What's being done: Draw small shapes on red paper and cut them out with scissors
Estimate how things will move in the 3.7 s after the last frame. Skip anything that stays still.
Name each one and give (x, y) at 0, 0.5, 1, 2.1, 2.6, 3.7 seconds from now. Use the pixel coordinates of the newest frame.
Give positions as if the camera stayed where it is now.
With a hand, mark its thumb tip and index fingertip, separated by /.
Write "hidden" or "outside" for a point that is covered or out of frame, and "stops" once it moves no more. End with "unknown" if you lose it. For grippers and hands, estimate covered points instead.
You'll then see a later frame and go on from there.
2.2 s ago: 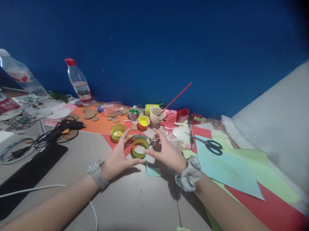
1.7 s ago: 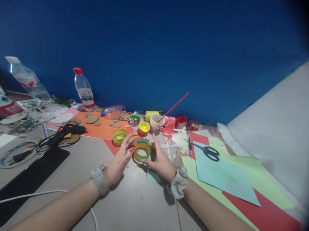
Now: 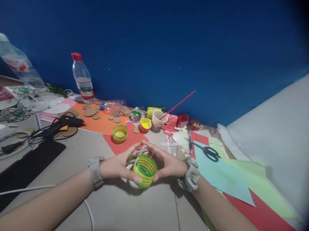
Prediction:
yellow-green striped plastic ring: (145, 171) (143, 162) (143, 160) stops
red paintbrush: (178, 105) (178, 105) (178, 105) (179, 104) (176, 111) (179, 113)
left hand: (141, 182)/(145, 141) (143, 170)/(141, 138) (143, 167)/(141, 138) stops
right hand: (153, 182)/(143, 141) (159, 156)/(152, 132) (174, 108)/(175, 111) (175, 104)/(170, 109) (174, 111)/(168, 113) (175, 113)/(170, 113)

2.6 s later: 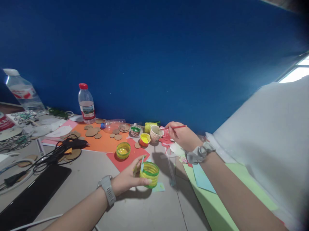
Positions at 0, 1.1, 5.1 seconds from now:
yellow-green striped plastic ring: (150, 175) (150, 174) (144, 162)
left hand: (151, 182)/(146, 156) (151, 180)/(147, 156) (148, 169)/(139, 147)

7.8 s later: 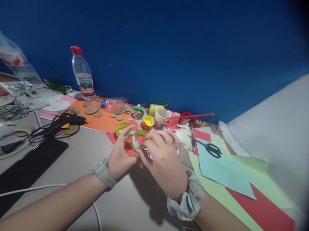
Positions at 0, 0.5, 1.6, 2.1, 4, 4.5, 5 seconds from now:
yellow-green striped plastic ring: (138, 140) (138, 140) (139, 141) (139, 142) hidden hidden (138, 192)
right hand: (141, 147)/(143, 147) (141, 149)/(143, 149) (144, 151)/(143, 152) (144, 152)/(144, 154) (166, 129)/(128, 149) (158, 130)/(126, 150) (148, 150)/(134, 152)

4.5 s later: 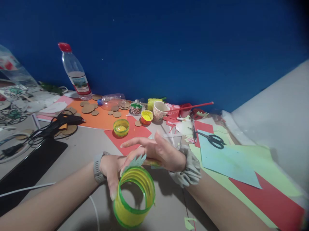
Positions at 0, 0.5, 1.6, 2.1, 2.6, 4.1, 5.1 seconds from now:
yellow-green striped plastic ring: hidden (135, 187) hidden (138, 169) (99, 115) (102, 114) (102, 114)
right hand: (153, 124)/(121, 147) (141, 144)/(129, 148) (148, 134)/(135, 137) (165, 112)/(151, 116) (173, 107)/(162, 113) (172, 104)/(156, 112) (228, 101)/(220, 119)

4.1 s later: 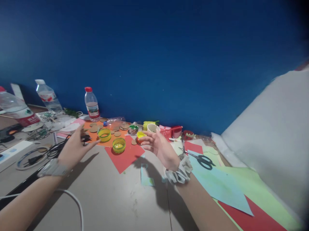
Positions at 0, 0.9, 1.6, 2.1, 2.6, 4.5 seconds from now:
left hand: (101, 140)/(86, 124) (115, 126)/(115, 139) (143, 188)/(151, 175) (141, 168)/(145, 168) stops
right hand: (154, 127)/(144, 132) (168, 128)/(168, 138) (204, 121)/(201, 126) (159, 162)/(156, 165) (160, 172)/(156, 175) unknown

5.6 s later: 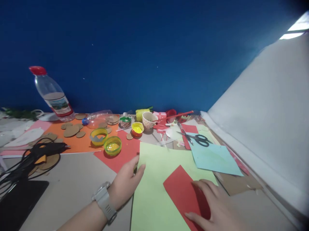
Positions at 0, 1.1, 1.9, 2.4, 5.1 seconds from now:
light green paper sheet: (162, 183) (165, 190) (201, 168) (221, 156) (221, 156)
red paper rectangle: (182, 192) (195, 192) (230, 184) (251, 179) (170, 185)
left hand: (146, 164)/(150, 156) (139, 167)/(132, 145) (145, 165)/(142, 150) (155, 183)/(160, 171) (160, 201)/(160, 197)
right hand: (190, 203)/(192, 180) (198, 182)/(210, 173) unknown

